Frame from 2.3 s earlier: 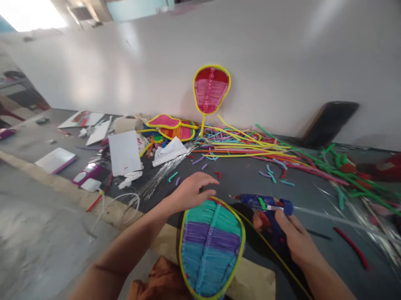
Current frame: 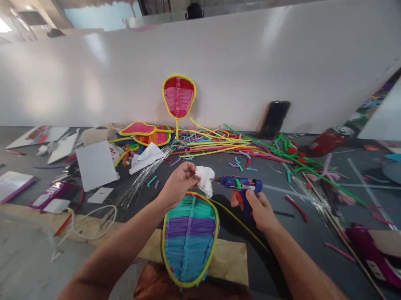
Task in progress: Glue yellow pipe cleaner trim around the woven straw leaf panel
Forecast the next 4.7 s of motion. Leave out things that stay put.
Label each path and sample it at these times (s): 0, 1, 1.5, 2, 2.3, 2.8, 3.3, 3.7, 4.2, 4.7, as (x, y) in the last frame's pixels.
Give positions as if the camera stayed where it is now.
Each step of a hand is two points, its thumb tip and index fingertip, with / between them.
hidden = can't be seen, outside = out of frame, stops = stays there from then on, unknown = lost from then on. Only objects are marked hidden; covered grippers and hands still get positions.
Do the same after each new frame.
blue hot glue gun: (242, 186) (239, 195) (243, 194) (243, 190) (237, 194) (244, 189) (241, 191) (246, 187) (241, 193) (236, 199)
crumpled white tissue: (205, 179) (208, 188) (202, 172) (208, 182) (205, 190) (201, 178) (206, 183) (197, 173) (207, 186) (204, 194)
left hand: (204, 177)/(195, 173) (214, 178)/(211, 180) (204, 169)/(198, 165) (211, 179)/(211, 177) (205, 185)/(207, 184) (199, 175)/(202, 171) (202, 188)/(208, 181) (190, 173)/(198, 168) (203, 182)/(207, 179) (206, 187)/(204, 184)
right hand: (248, 188)/(235, 201) (234, 201)/(233, 187) (239, 199)/(238, 187) (241, 194)/(235, 188) (233, 200)/(230, 201) (242, 193)/(237, 187) (239, 197)/(233, 190) (249, 191)/(237, 190) (237, 197)/(235, 189) (230, 206)/(229, 193)

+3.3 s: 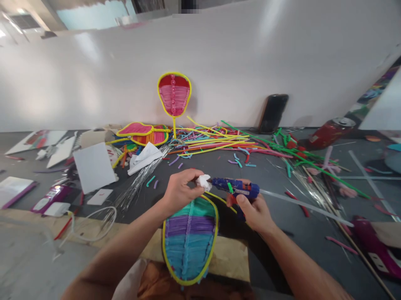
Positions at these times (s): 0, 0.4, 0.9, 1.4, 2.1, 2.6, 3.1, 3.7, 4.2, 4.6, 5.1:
blue hot glue gun: (239, 188) (243, 184) (239, 190) (233, 196) (233, 189) (237, 185) (243, 178) (242, 174) (291, 179) (253, 187) (229, 218)
crumpled white tissue: (204, 182) (194, 171) (205, 184) (202, 192) (151, 177) (152, 183) (149, 181) stops
left hand: (199, 186)/(205, 179) (187, 171)/(195, 166) (199, 180)/(204, 177) (203, 186)/(202, 182) (149, 179)/(154, 176) (159, 178)/(160, 172) (188, 187)/(190, 184) (193, 199)/(195, 194) (202, 215)/(206, 207) (208, 223)/(214, 216) (202, 223)/(210, 186)
right hand: (237, 194)/(231, 187) (245, 188)/(235, 187) (235, 194)/(232, 186) (228, 204)/(227, 190) (235, 193)/(229, 188) (238, 189)/(233, 179) (248, 179)/(246, 202) (248, 178)/(238, 179) (323, 173)/(277, 189) (268, 188)/(241, 197) (216, 229)/(218, 203)

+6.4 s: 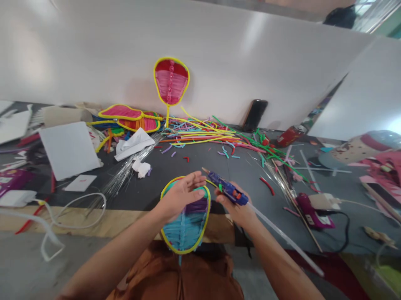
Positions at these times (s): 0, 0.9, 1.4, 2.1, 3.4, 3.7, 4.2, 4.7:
blue hot glue gun: (229, 189) (217, 187) (233, 178) (224, 176) (225, 180) stops
teal and purple woven leaf panel with yellow trim: (185, 214) (185, 214) (185, 214) (185, 214) (191, 220) stops
left hand: (206, 191)/(205, 173) (222, 228)/(230, 222) (207, 197)/(213, 187) (193, 178)/(191, 179) (194, 189)/(193, 190) stops
right hand: (217, 195)/(218, 193) (223, 193)/(216, 188) (225, 184)/(228, 176) (222, 177)/(219, 188) (228, 182)/(213, 183) (229, 181)/(213, 184) (228, 183)/(213, 183) (229, 184)/(216, 185)

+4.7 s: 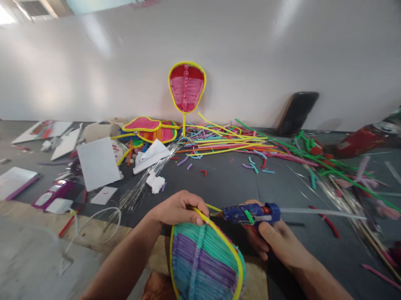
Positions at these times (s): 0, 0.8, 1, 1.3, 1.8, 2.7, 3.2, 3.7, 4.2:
blue hot glue gun: (253, 214) (255, 214) (257, 214) (261, 202) (259, 196) (259, 190) (257, 189) (249, 185) (248, 186)
teal and purple woven leaf panel with yellow trim: (205, 262) (205, 263) (204, 261) (204, 260) (203, 259) (204, 259) (203, 258) (203, 258) (202, 254)
left hand: (205, 225)/(207, 221) (203, 226)/(206, 222) (205, 224)/(207, 221) (205, 224)/(206, 221) (206, 221)/(205, 220) (207, 221)/(206, 219) (207, 220)/(205, 220) (208, 219)/(206, 217) (212, 211)/(209, 210)
right hand: (260, 223)/(240, 216) (262, 222)/(243, 228) (262, 222)/(245, 223) (277, 200)/(265, 235) (269, 192)/(258, 225) (265, 222)/(244, 200) (259, 214)/(246, 192) (248, 203)/(271, 169) (251, 203)/(269, 170)

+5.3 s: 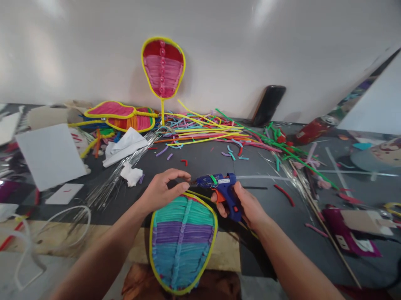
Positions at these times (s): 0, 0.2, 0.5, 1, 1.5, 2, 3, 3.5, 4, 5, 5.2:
blue hot glue gun: (221, 185) (221, 185) (216, 187) (216, 187) (216, 187) (212, 182) (218, 180) (230, 189) (233, 197) stops
left hand: (188, 183)/(189, 180) (185, 178)/(188, 175) (190, 185)/(192, 186) (190, 184)/(192, 186) (190, 184)/(190, 184) (184, 179)/(186, 179) (186, 181)/(186, 175) (193, 201)/(195, 199) (187, 207)/(188, 210) (185, 209)/(187, 212) (184, 210)/(187, 213)
right hand: (235, 180)/(214, 198) (235, 181)/(213, 197) (229, 187)/(211, 186) (226, 193)/(211, 183) (227, 193)/(213, 179) (222, 213)/(217, 173) (230, 190)/(221, 175) (238, 190)/(229, 175) (241, 199)/(231, 176) (243, 198)/(229, 183) (242, 201)/(228, 184)

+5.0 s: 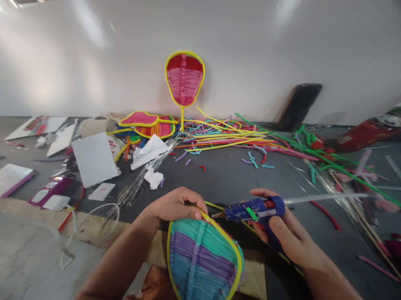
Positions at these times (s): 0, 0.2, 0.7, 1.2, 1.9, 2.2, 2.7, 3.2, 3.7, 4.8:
blue hot glue gun: (257, 210) (256, 212) (255, 209) (262, 197) (265, 182) (280, 176) (297, 181) (269, 222) (207, 255) (243, 244)
teal and purple woven leaf panel with yellow trim: (203, 257) (203, 257) (203, 258) (202, 256) (200, 247) (195, 230) (199, 221) stops
long yellow pipe cleaner: (252, 228) (252, 228) (252, 228) (252, 228) (252, 228) (252, 228) (252, 228) (252, 228) (267, 204) (329, 262)
left hand: (204, 217)/(206, 220) (204, 218)/(206, 221) (204, 219)/(206, 220) (203, 218)/(205, 220) (209, 204)/(207, 206) (204, 188)/(199, 189) (260, 228)/(253, 205) (303, 280)/(284, 242) outside/(222, 278) outside/(249, 261)
right hand: (270, 213)/(252, 193) (269, 216)/(251, 194) (269, 213)/(254, 199) (267, 201)/(259, 188) (261, 188)/(264, 171) (275, 180)/(276, 167) (312, 188)/(294, 167) (286, 266)/(280, 214) (275, 210)/(268, 210) (306, 287)/(294, 276)

